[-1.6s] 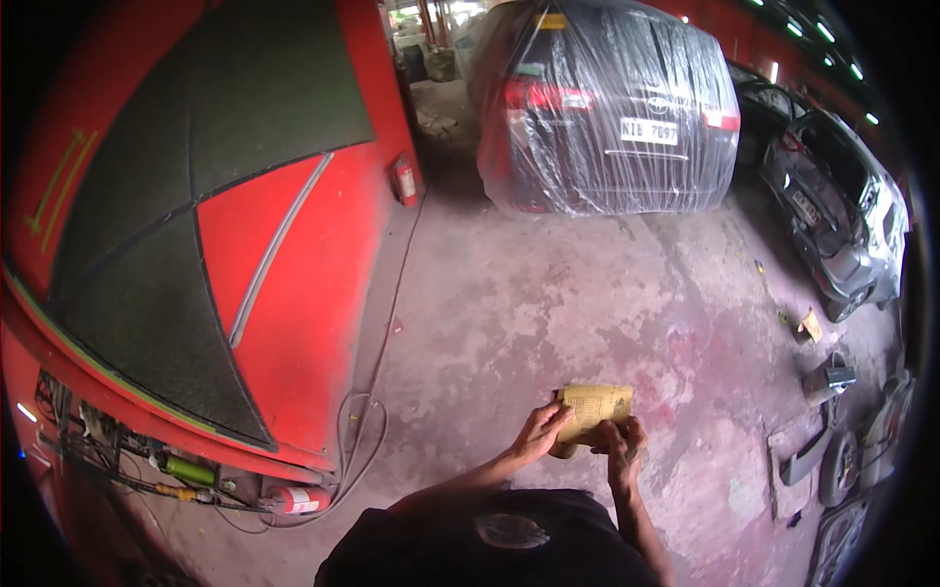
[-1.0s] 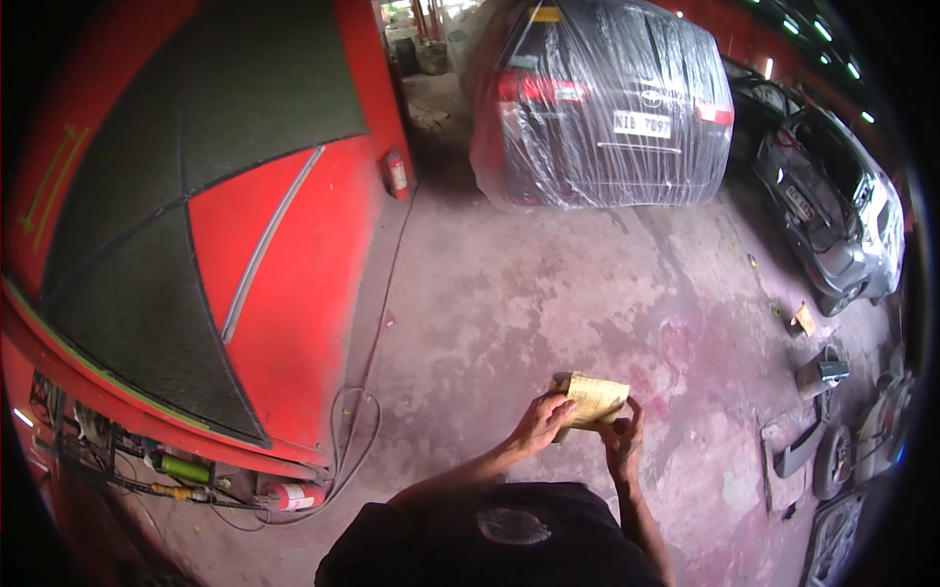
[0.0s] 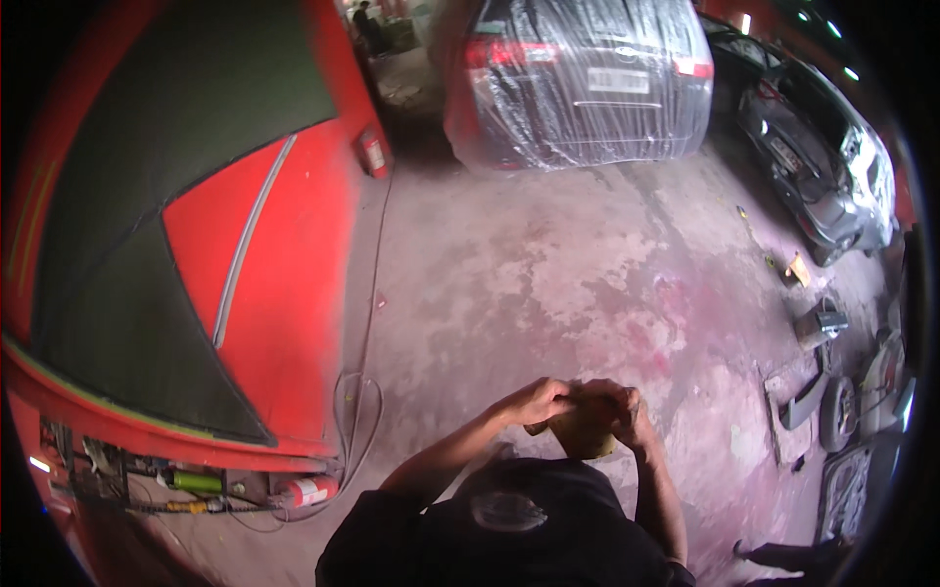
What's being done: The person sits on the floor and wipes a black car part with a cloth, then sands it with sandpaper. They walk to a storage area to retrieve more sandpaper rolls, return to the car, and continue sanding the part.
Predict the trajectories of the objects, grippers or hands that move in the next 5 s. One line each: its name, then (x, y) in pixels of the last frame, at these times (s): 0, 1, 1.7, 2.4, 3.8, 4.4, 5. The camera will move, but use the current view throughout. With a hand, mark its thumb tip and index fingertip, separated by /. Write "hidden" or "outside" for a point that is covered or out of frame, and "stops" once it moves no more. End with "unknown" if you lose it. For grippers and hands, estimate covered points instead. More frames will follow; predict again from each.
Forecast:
yellow-backed sandpaper sheet: (573, 418) (688, 425) (714, 484) (654, 514) (633, 482) (650, 426) (648, 532)
yellow-backed sandpaper sheet: (586, 434) (680, 443) (702, 491) (647, 508) hidden hidden hidden
left hand: (575, 406)/(574, 404) (699, 409)/(701, 406) (728, 478)/(729, 481) (644, 528)/(648, 525) (632, 498)/(635, 492) (635, 460)/(633, 454) (629, 541)/(629, 540)
right hand: (599, 407)/(589, 389) (712, 434)/(712, 424) (717, 515)/(728, 511) outside unknown

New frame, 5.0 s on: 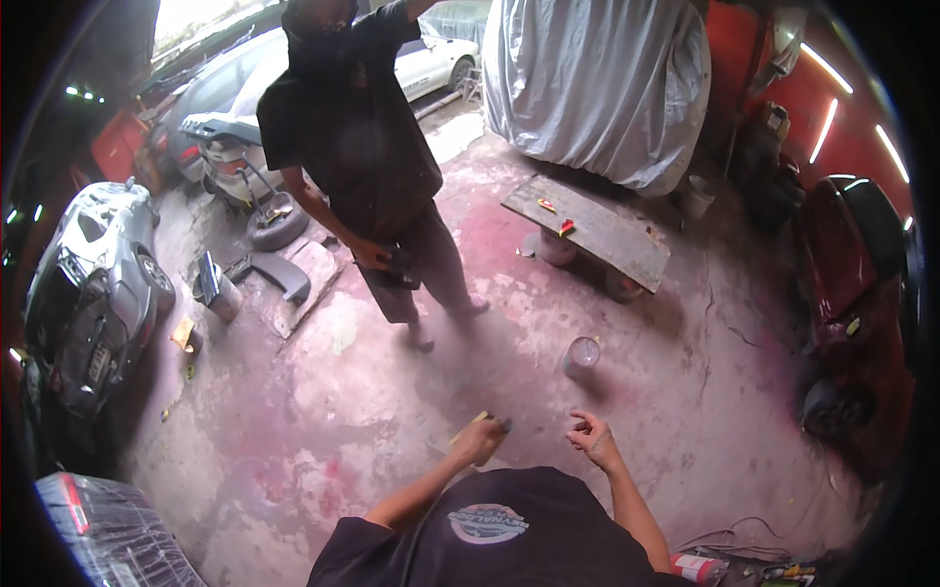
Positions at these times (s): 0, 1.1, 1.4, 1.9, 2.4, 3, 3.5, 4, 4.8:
yellow-backed sandpaper sheet: (482, 426) (536, 413) (535, 413) (524, 400) (523, 342) (245, 239) (455, 408) (304, 398) (200, 387)
yellow-backed sandpaper sheet: hidden (539, 451) (542, 447) (529, 424) (533, 368) (232, 264) (465, 442) (334, 426) (215, 374)
left hand: (502, 436)/(500, 433) (536, 432)/(534, 427) (536, 433)/(533, 430) (529, 412)/(525, 410) (495, 367)/(491, 355) (229, 244)/(227, 240) (463, 432)/(459, 428) (320, 419)/(315, 416) (202, 382)/(202, 385)
right hand: (567, 436)/(569, 418) (561, 440)/(563, 435) (568, 426)/(575, 407) (647, 306)/(691, 269) (668, 302)/(703, 270) (792, 321)/(808, 305) (492, 427)/(470, 407) (348, 415)/(347, 405) (216, 368)/(217, 366)

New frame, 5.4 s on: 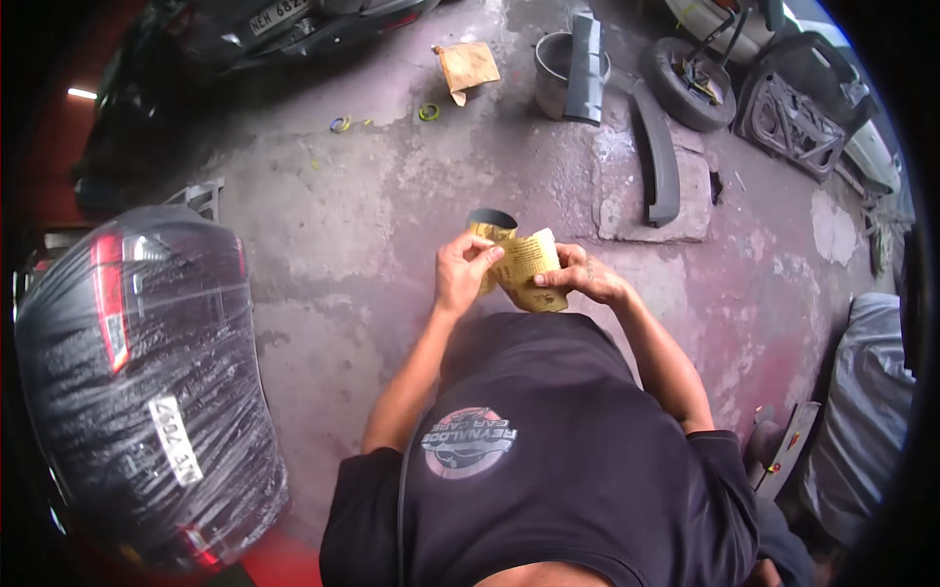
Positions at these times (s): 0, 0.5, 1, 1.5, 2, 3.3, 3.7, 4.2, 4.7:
yellow-backed sandpaper sheet: (489, 239) (487, 97) (538, 8) (577, 45) (563, 44) (513, 102) (525, 96) (488, 164) (429, 152)
yellow-backed sandpaper sheet: (535, 271) (530, 32) outside outside outside (555, 84) (549, 38) (482, 53) (429, 115)
small wooden stool: (467, 68) (467, 68) (467, 68) (467, 68) (467, 68) (457, 94) (471, 89) hidden hidden
left hand: (498, 255)/(493, 254) (495, 95)/(499, 89) outside/(527, 5) outside/(560, 2) (495, 14)/(489, 16) (451, 87)/(453, 92) (476, 96)/(479, 103) (480, 75)/(485, 78) (467, 77)/(473, 72)
right hand: (538, 286)/(526, 268) (546, 120)/(550, 132) (537, 33)/(543, 23) (593, 57)/(594, 60) (564, 44)/(564, 52) (520, 116)/(519, 118) (530, 105)/(533, 109) (475, 160)/(468, 165) (427, 153)/(425, 157)

